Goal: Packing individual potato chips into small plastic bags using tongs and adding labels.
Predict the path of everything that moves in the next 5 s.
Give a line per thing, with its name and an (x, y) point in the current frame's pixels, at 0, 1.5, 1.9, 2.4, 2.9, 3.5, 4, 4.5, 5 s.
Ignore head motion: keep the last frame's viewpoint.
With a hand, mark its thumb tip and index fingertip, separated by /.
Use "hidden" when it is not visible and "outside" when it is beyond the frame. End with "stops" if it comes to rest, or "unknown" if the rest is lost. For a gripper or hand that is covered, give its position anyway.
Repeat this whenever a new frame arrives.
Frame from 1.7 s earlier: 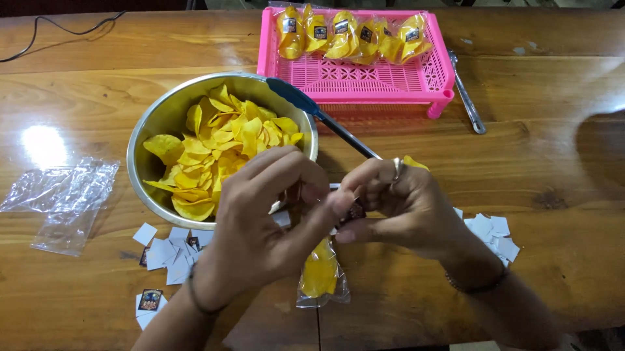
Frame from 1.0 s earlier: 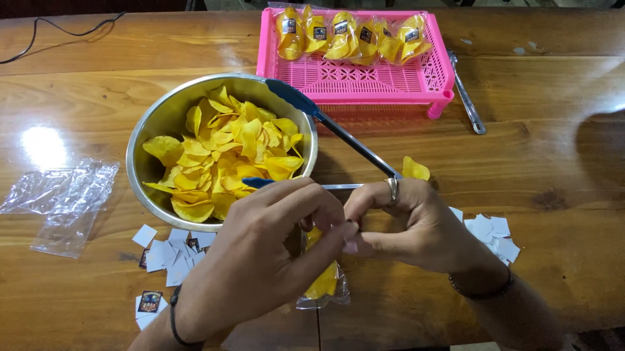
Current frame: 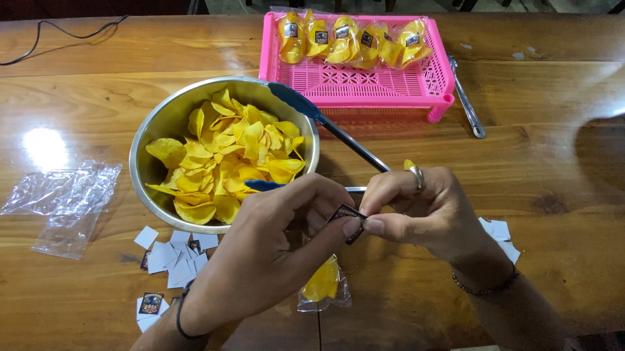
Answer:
small dark printed label sticker: (347, 221) (342, 224) (342, 222) (340, 202) (341, 196) (343, 198) (342, 193) stops
left hand: (357, 225)/(346, 220) (353, 228)/(343, 231) (354, 228)/(340, 231) (347, 209)/(338, 211) (347, 204)/(342, 202) (348, 203)/(342, 202) (344, 199)/(340, 200) stops
right hand: (365, 226)/(366, 222) (367, 230)/(355, 229) (365, 230)/(359, 223) (360, 202)/(361, 194) (355, 201)/(356, 186) (367, 195)/(365, 189) (371, 197)/(376, 182) (359, 199)/(364, 180) (359, 199)/(360, 184)

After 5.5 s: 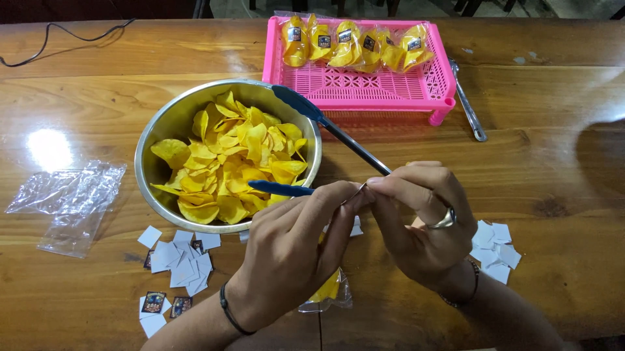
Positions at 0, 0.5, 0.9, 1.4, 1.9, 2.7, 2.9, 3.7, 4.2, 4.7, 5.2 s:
small dark printed label sticker: (355, 192) (358, 192) (356, 191) (351, 188) (356, 185) (363, 188) (359, 184) (342, 183) (367, 188) (353, 222) (345, 244)
small clear bag of chips: (328, 287) (328, 287) (328, 287) (328, 287) (328, 287) (328, 287) (328, 287) (328, 287) (328, 287) (328, 287) (324, 270)
white square sticker backing paper: hidden hidden hidden hidden hidden hidden (361, 193) (363, 218) (359, 199) (410, 228) (409, 231)
left hand: (349, 203)/(353, 194) (357, 207)/(355, 199) (353, 202)/(356, 195) (350, 199)/(352, 193) (350, 201)/(355, 188) (351, 201)/(360, 184) (349, 201)/(363, 175) (341, 196)/(349, 174) (356, 205)/(358, 173) (361, 216)/(357, 195) (331, 239)/(302, 243)
right hand: (374, 191)/(377, 186) (378, 192)/(375, 188) (374, 200)/(373, 191) (375, 188)/(382, 182) (372, 189)/(374, 183) (361, 196)/(374, 193) (363, 197)/(373, 196) (371, 226)/(384, 225) (379, 194)/(396, 192) (426, 230)/(422, 227) (374, 254)/(376, 243)

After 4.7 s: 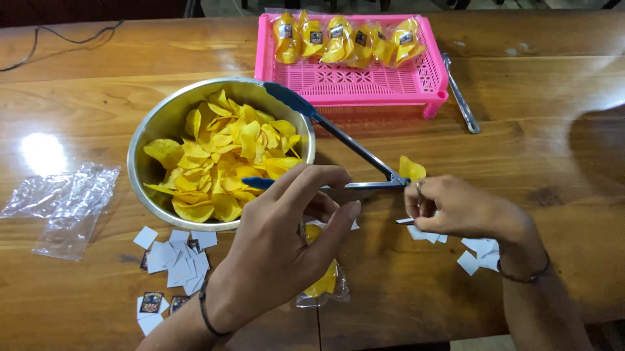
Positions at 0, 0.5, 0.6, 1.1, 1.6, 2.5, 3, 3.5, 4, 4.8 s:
small dark printed label sticker: (347, 215) (340, 238) (339, 241) (343, 250) (330, 267) (324, 270) (326, 266) (324, 264) (325, 264) (329, 283)
left hand: (353, 207)/(348, 186) (327, 233)/(298, 238) (326, 233)/(301, 234) (325, 222)/(311, 223) (327, 229)/(309, 198) (327, 230)/(308, 199) (327, 228)/(308, 200) (323, 224)/(307, 200) (322, 222)/(308, 200) (330, 226)/(334, 222)
right hand: (421, 222)/(416, 220) (369, 247)/(371, 236) (361, 258)/(356, 240) (350, 252)/(355, 247) (337, 267)/(343, 261) (326, 271)/(339, 263) (323, 263)/(335, 255) (326, 254)/(335, 247) (324, 262)/(325, 253) (340, 235)/(340, 211)

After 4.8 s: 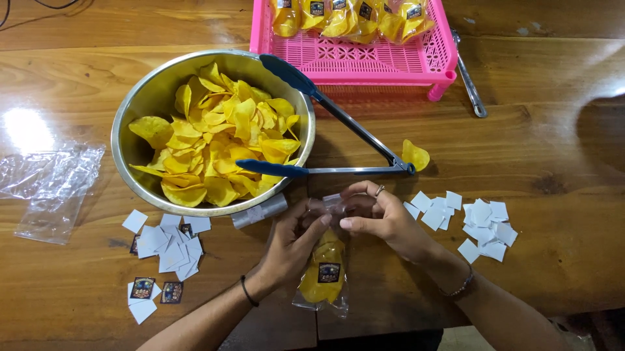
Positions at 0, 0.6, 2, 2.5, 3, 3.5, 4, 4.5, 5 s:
small dark printed label sticker: (329, 272) (331, 282) (343, 269) (344, 261) (351, 270) (351, 264) (354, 268) (343, 275) (337, 272)
small clear bag of chips: (324, 267) (326, 274) (336, 261) (339, 253) (343, 258) (341, 253) (344, 255) (341, 258) (338, 257)
left hand: (331, 214)/(335, 210) (334, 217)/(331, 212) (336, 216)/(329, 217) (326, 211)/(328, 215) (334, 221)/(330, 223) (324, 215)/(316, 223) (351, 245)/(346, 217) (331, 222)/(331, 223) (320, 216)/(334, 201)
right hand: (341, 223)/(341, 198) (347, 222)/(349, 221) (351, 215)/(347, 187) (360, 205)/(360, 176) (364, 199)/(360, 176) (364, 200)/(367, 174) (365, 200)/(369, 175) (354, 210)/(351, 190) (352, 213)/(336, 209)

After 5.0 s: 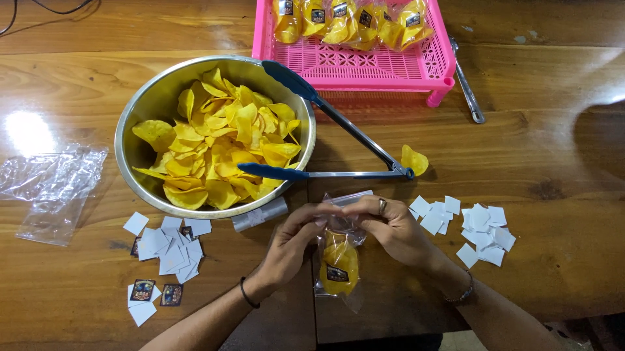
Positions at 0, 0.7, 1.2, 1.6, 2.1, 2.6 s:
small dark printed label sticker: (337, 274) (334, 253) (335, 247) (337, 241) (348, 224) (349, 222)
small clear bag of chips: (338, 259) (335, 252) (333, 253) (337, 249) (343, 228) (344, 221)
left hand: (320, 219)/(334, 204) (330, 215)/(330, 209) (327, 212)/(328, 211) (317, 205)/(322, 204) (330, 217)/(334, 202) (345, 252)/(338, 203)
right hand: (352, 216)/(335, 212) (349, 223)/(342, 229) (341, 223)/(334, 227) (344, 277)/(328, 216) (346, 247)/(341, 200) (347, 243)/(345, 195)

